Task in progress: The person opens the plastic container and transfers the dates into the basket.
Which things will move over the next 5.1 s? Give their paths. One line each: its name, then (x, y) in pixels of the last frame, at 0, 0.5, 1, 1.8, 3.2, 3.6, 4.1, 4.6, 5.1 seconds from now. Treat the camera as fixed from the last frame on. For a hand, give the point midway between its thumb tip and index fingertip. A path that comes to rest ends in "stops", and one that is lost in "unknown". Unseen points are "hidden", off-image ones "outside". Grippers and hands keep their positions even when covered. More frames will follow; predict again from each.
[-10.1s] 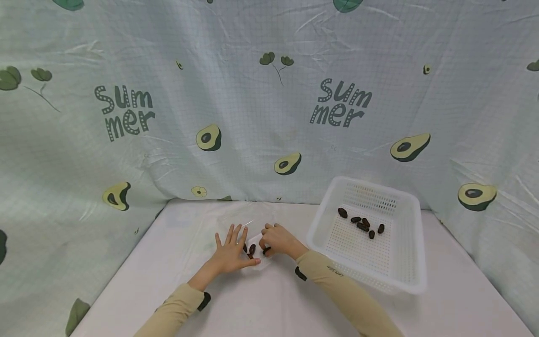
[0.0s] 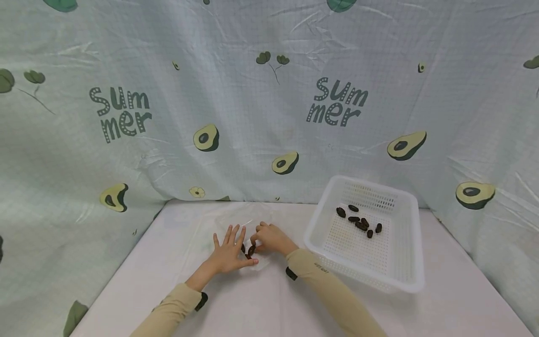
dark brown date: (252, 250) (254, 248) (257, 245) (271, 229) (358, 190) (363, 185) (360, 190) (350, 209) (350, 209)
right hand: (251, 249) (253, 247) (257, 243) (274, 230) (362, 189) (367, 186) (365, 191) (365, 195) (366, 197)

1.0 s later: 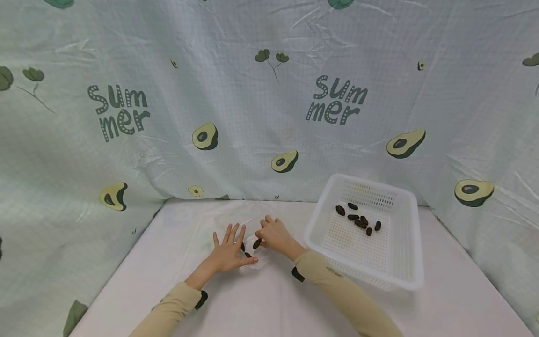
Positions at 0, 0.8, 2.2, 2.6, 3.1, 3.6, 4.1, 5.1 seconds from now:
dark brown date: (257, 243) (271, 228) (358, 188) (363, 183) (360, 188) (350, 207) stops
right hand: (257, 242) (273, 228) (362, 188) (366, 184) (365, 189) (364, 193) (366, 195) (354, 197)

